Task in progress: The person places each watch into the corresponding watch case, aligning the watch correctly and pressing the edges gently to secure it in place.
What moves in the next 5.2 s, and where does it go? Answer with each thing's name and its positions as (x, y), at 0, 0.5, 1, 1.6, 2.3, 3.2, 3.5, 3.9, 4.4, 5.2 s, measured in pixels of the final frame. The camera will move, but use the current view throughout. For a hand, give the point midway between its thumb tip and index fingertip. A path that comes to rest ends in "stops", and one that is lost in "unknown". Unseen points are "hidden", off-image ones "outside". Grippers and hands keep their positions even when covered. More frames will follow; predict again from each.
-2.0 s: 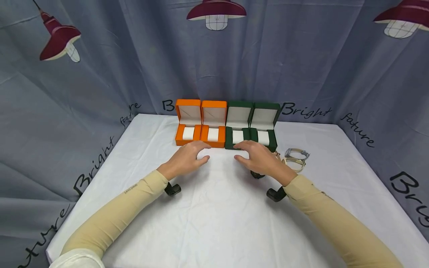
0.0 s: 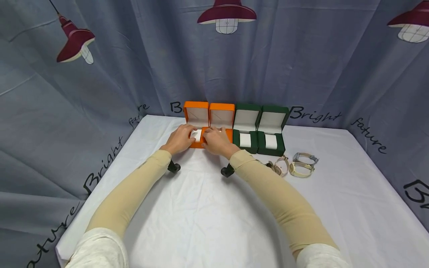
white watch cushion: (196, 135) (196, 136) (197, 136) (196, 135) (195, 135) (194, 132) (192, 132) (191, 134) (194, 135) (204, 140)
left hand: (202, 134) (203, 135) (204, 135) (204, 135) (204, 135) (201, 131) (200, 132) (198, 132) (201, 134) (210, 140)
right hand: (208, 142) (210, 143) (209, 143) (210, 143) (209, 143) (209, 143) (209, 142) (209, 142) (211, 142) (221, 141)

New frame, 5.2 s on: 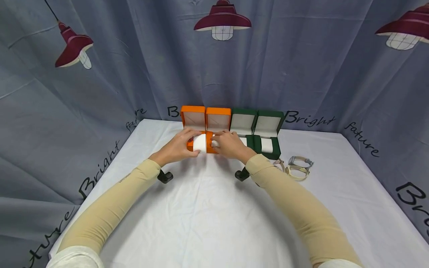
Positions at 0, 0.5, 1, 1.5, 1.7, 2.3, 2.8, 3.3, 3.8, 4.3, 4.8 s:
white watch cushion: (200, 143) (206, 146) (211, 149) (217, 151) (217, 152) (223, 155) (225, 157) (227, 160) stops
black wristwatch: (262, 171) (262, 171) (262, 171) (262, 171) (262, 171) (260, 176) (260, 177) (260, 178) (257, 176) (253, 169) (249, 162)
left hand: (206, 143) (213, 147) (217, 151) (223, 153) (223, 154) (229, 156) (232, 159) (234, 161) stops
right hand: (217, 145) (228, 148) (243, 156) (253, 162) (257, 166) (260, 177) (262, 181) (262, 180) (260, 177) (256, 168) (253, 160)

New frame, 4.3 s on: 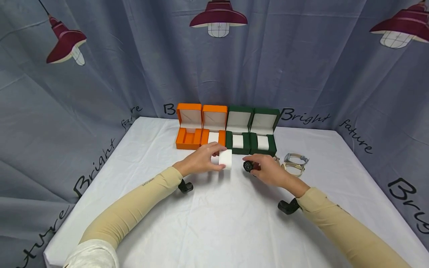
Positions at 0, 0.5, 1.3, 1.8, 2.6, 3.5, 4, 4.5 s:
white watch cushion: (225, 158) (227, 157) (232, 159) (234, 159) (237, 157) (238, 158) (237, 154) (234, 151)
black wristwatch: (249, 166) (246, 159) (244, 151) (242, 151) (242, 150) (241, 151) (239, 147) (236, 142)
left hand: (232, 159) (234, 158) (238, 158) (241, 158) (244, 155) (247, 155) (245, 152) (241, 147)
right hand: (253, 166) (249, 157) (248, 150) (247, 150) (248, 150) (249, 150) (249, 152) (245, 154)

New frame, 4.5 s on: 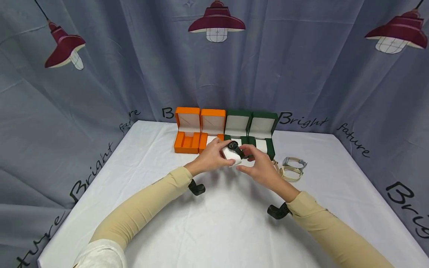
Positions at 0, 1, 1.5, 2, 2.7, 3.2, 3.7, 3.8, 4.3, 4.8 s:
right hand: (243, 157) (244, 155) (245, 154) (245, 151) (240, 151) (244, 150) (248, 149) stops

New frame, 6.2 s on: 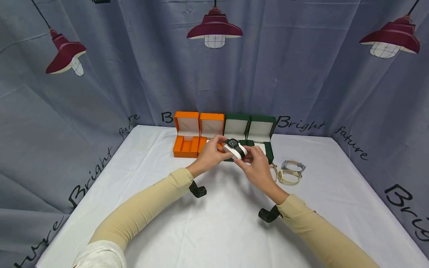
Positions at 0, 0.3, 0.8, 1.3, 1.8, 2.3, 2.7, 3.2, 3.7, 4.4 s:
white watch cushion: (235, 150) (236, 149) (234, 150) (235, 152) (234, 153) (234, 154) (234, 155) (234, 154) (229, 153) (222, 152)
black wristwatch: (233, 144) (235, 143) (233, 143) (235, 146) (235, 148) (235, 149) (235, 150) (234, 151) (230, 149) (222, 148)
left hand: (236, 146) (239, 148) (238, 149) (237, 152) (237, 153) (237, 155) (237, 155) (237, 154) (233, 153) (226, 154)
right hand: (243, 154) (243, 155) (242, 156) (241, 151) (238, 152) (238, 153) (239, 154) (239, 154) (234, 153) (225, 152)

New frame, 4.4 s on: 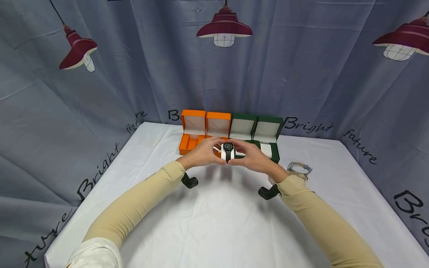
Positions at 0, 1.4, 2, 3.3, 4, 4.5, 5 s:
white watch cushion: (228, 151) (192, 137) (190, 138) (192, 142) stops
black wristwatch: (228, 147) (193, 132) (191, 133) (192, 137) stops
left hand: (233, 153) (197, 136) (194, 137) (196, 140) (196, 140) (196, 139) (188, 128)
right hand: (232, 151) (230, 150) (230, 151) (221, 151) (215, 145) (214, 142) (211, 130)

